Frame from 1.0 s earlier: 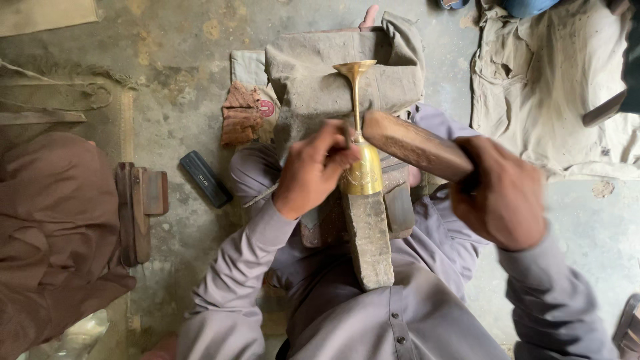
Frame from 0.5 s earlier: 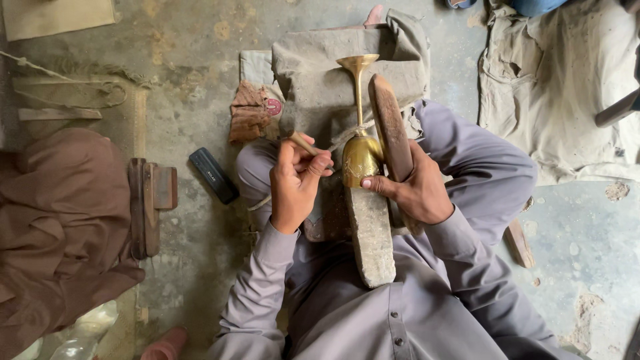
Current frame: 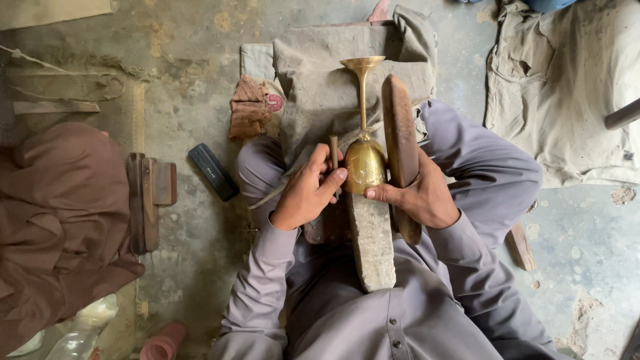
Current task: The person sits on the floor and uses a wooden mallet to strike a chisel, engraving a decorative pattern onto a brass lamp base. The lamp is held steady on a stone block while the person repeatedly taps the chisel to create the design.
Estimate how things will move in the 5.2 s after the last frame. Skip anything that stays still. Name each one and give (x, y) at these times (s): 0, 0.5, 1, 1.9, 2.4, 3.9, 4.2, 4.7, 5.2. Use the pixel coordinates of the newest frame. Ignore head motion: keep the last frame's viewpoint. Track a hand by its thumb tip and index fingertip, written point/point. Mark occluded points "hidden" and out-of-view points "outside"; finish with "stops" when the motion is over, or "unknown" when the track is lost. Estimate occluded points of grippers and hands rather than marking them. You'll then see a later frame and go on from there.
wooden mallet stick: (402, 156) (417, 159) (525, 127) (534, 171) (502, 209) (475, 227) (544, 223) (508, 177) (505, 104)
small engraving chisel: (334, 162) (327, 148) (373, 145) (415, 157) (419, 160) (419, 192) (418, 173) (408, 167) (386, 147)
left hand: (346, 168)/(339, 158) (342, 154)/(330, 143) (388, 157)/(372, 132) (411, 174)/(425, 142) (407, 177)/(431, 150) (396, 182)/(432, 185) (395, 167)/(443, 167) (394, 169)/(420, 157) (393, 164)/(386, 135)
right hand: (368, 195)/(385, 145) (395, 183)/(400, 160) (490, 165)/(523, 122) (512, 184)/(533, 166) (488, 229)/(508, 209) (468, 233)/(497, 222) (503, 212)/(539, 202) (500, 181)/(520, 168) (515, 115)/(525, 89)

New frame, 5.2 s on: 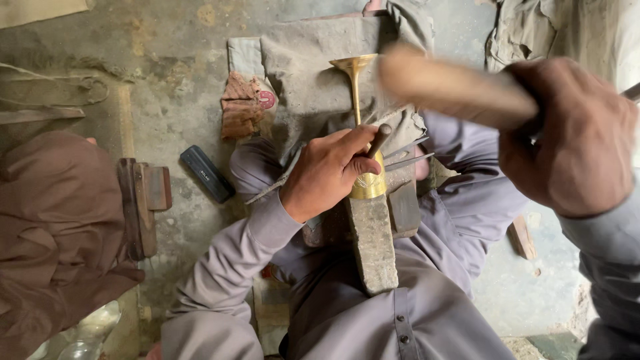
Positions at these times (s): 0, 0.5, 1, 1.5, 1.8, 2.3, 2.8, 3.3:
wooden mallet stick: (495, 100) (455, 84) (469, 105) (486, 57) (466, 46) (465, 46) (455, 47) (450, 42)
small engraving chisel: (375, 147) (350, 143) (334, 136) (336, 126) (344, 133) stops
left hand: (383, 165)/(374, 135) (373, 155)/(351, 148) (352, 138)/(333, 123) (361, 131)/(336, 132) (366, 135)/(341, 141) (366, 135)/(342, 137) (367, 136)/(344, 138) (369, 137)/(350, 137)
right hand: (506, 110)/(515, 84) (476, 87)/(468, 56) (491, 107)/(484, 71) (519, 56)/(512, 32) (474, 37)/(452, 2) (457, 38)/(453, 26) (467, 36)/(455, 15) (480, 46)/(473, 34)

